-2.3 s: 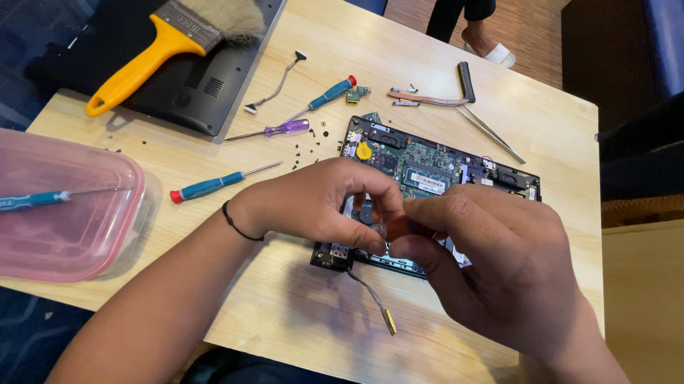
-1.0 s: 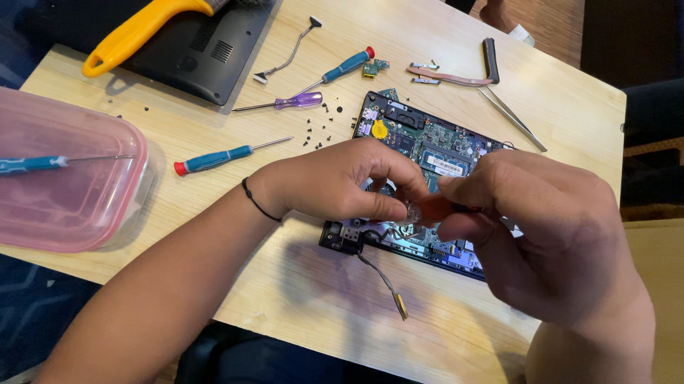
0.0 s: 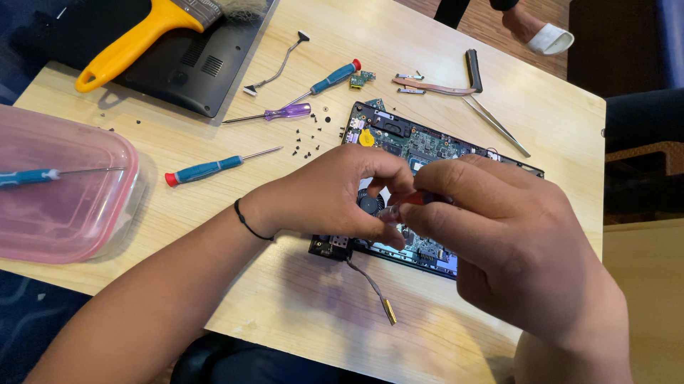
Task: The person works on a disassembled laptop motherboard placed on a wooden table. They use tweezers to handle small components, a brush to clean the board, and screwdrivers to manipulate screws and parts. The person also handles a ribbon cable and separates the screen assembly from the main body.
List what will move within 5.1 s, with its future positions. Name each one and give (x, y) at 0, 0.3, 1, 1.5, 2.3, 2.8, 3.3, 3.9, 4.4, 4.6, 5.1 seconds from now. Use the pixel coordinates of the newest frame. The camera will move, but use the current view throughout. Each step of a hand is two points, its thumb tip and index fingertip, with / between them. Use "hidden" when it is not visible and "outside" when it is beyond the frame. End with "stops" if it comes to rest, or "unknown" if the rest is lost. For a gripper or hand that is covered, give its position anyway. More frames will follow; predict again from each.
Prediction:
red-handled tester screwdriver: (404, 206) (409, 209) (382, 226) hidden hidden hidden hidden hidden hidden hidden hidden
left hand: (401, 249)/(400, 210) (400, 252)/(397, 216) (379, 245)/(406, 220) (386, 244)/(388, 217) (373, 232)/(372, 214) (400, 246)/(401, 217) (397, 248)/(399, 225) (365, 230)/(378, 231) (372, 228)/(385, 231) (404, 243)/(386, 232) (395, 239)/(394, 225)
right hand: (452, 204)/(405, 219) (403, 222)/(403, 185) (403, 229)/(396, 233) (436, 219)/(389, 239) (407, 244)/(392, 241) (385, 226)/(396, 212) (376, 232)/(391, 215) (372, 236)/(387, 207) (373, 234)/(394, 210) (375, 240)/(410, 238) (411, 240)/(399, 250)

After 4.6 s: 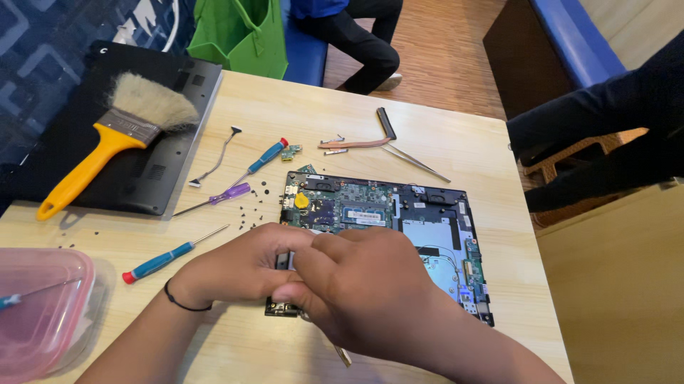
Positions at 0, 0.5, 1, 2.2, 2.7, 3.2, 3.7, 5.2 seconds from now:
teal precision screwdriver with red cap: (263, 161) (263, 161) (263, 161) (263, 161) (263, 161) (263, 161) (263, 161) (270, 146)
left hand: (318, 282)/(310, 276) (315, 280)/(315, 268) (311, 286)/(302, 284) (311, 282)/(305, 277) (319, 285)/(307, 266) (304, 285)/(321, 276) (321, 295)/(306, 255) (264, 155)/(258, 149)
right hand: (281, 287)/(316, 277) (302, 280)/(295, 290) (283, 269)/(279, 262) (276, 274)/(275, 271) (316, 278)/(286, 289) (306, 296)/(259, 280) (327, 290)/(304, 293) (499, 204)/(499, 187)

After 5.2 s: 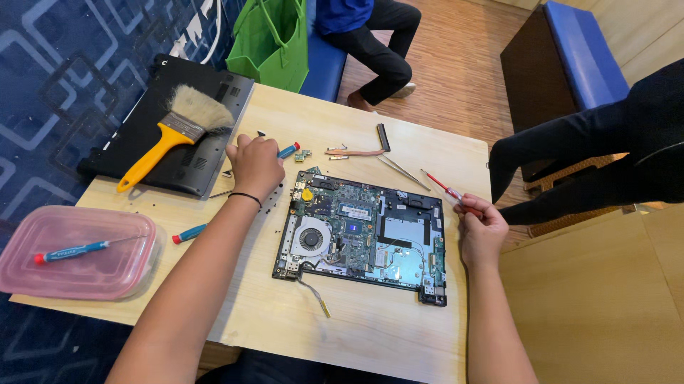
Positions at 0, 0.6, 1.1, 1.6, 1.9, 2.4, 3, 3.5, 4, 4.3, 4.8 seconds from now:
teal precision screwdriver with red cap: (285, 153) (288, 159) (339, 209) (356, 227) (362, 246) (414, 217) (408, 218) stops
left hand: (280, 160)/(276, 155) (287, 161)/(294, 155) (328, 214)/(337, 197) (346, 232)/(347, 223) (352, 244)/(351, 234) (344, 260)/(346, 244) (314, 241)/(319, 241) (325, 241)/(327, 240) (330, 249)/(327, 248) (337, 251)/(336, 249) (331, 259)/(334, 249)
right hand: (463, 216)/(464, 202) (458, 214)/(453, 200) (462, 214)/(459, 201) (404, 232)/(408, 207) (376, 248)/(372, 238) (428, 217)/(427, 212) (423, 218)/(421, 212) stops

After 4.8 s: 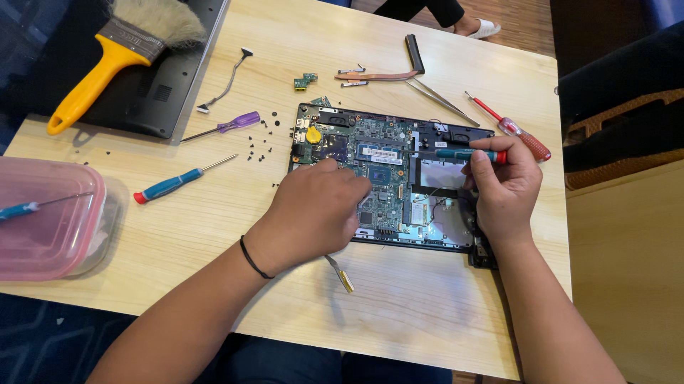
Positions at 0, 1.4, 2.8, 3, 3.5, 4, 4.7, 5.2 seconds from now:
teal precision screwdriver with red cap: (454, 155) (460, 155) (472, 198) (473, 196) (469, 196) (468, 209) (461, 219) (461, 219)
left hand: (351, 213)/(355, 200) (353, 208)/(360, 197) (357, 186)/(368, 178) (361, 186)/(362, 185) (360, 183)/(360, 180) (360, 184)/(363, 180) stops
right hand: (477, 149)/(474, 143) (494, 144)/(482, 145) (492, 154)/(494, 183) (492, 152)/(493, 182) (493, 153)/(495, 181) (487, 166)/(485, 197) (484, 179)/(488, 209) (486, 182)/(489, 209)

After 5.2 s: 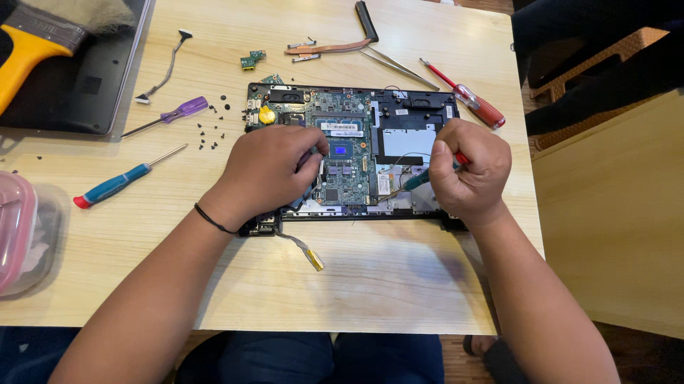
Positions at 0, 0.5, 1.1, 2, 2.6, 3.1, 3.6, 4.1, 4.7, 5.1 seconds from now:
red-handled tester screwdriver: (464, 95) (464, 95) (464, 95) (463, 90) (520, 78) (456, 136) (440, 159) (416, 174) (432, 173) (413, 175)
teal precision screwdriver with red cap: (419, 180) (397, 183) (407, 176) (378, 155) (381, 164) (378, 158) (378, 149) (374, 144) stops
left hand: (315, 159)/(322, 152) (336, 160)/(348, 151) (415, 188)/(409, 183) (390, 172)/(395, 156) (389, 178)/(397, 168) (389, 169)/(393, 162) (388, 165)/(392, 160) (379, 169)/(386, 158) stops
right hand: (437, 138)/(445, 167) (408, 141)/(428, 162) (403, 179)/(413, 178) (472, 113)/(481, 98) (557, 75)/(538, 77) (483, 109)/(492, 87) (431, 149)/(455, 133) (423, 152)/(445, 170) (437, 166)/(461, 169) (431, 176)/(441, 185)

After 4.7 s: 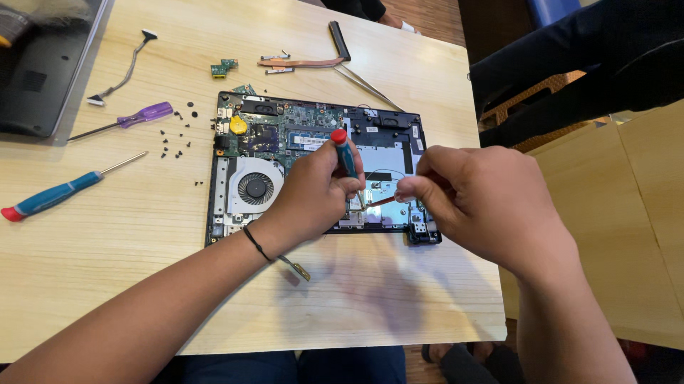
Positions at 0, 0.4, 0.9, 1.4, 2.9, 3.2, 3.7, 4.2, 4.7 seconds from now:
red-handled tester screwdriver: (404, 195) (384, 196) (392, 174) (390, 164) (442, 118) (442, 95) stops
teal precision screwdriver with red cap: (347, 160) (343, 162) (340, 159) (352, 153) (165, 60) (139, 74) stops
open laptop chassis with motherboard: (320, 170) (320, 170) (320, 170) (320, 170) (320, 170) (328, 170) (331, 171) stops
left hand: (352, 187)/(359, 173) (351, 187)/(358, 174) (351, 190)/(354, 179) (346, 192)/(360, 181) (203, 90)/(196, 93) (237, 106)/(218, 111) (236, 106)/(220, 87) (232, 94)/(227, 86) (206, 76)/(217, 80)
right hand: (408, 188)/(429, 191) (404, 197)/(413, 206) (395, 177)/(421, 185) (402, 178)/(419, 185) (425, 126)/(422, 116) (423, 125)/(419, 116) (424, 126)/(422, 115) (433, 119)/(431, 108) (464, 104)/(449, 100)

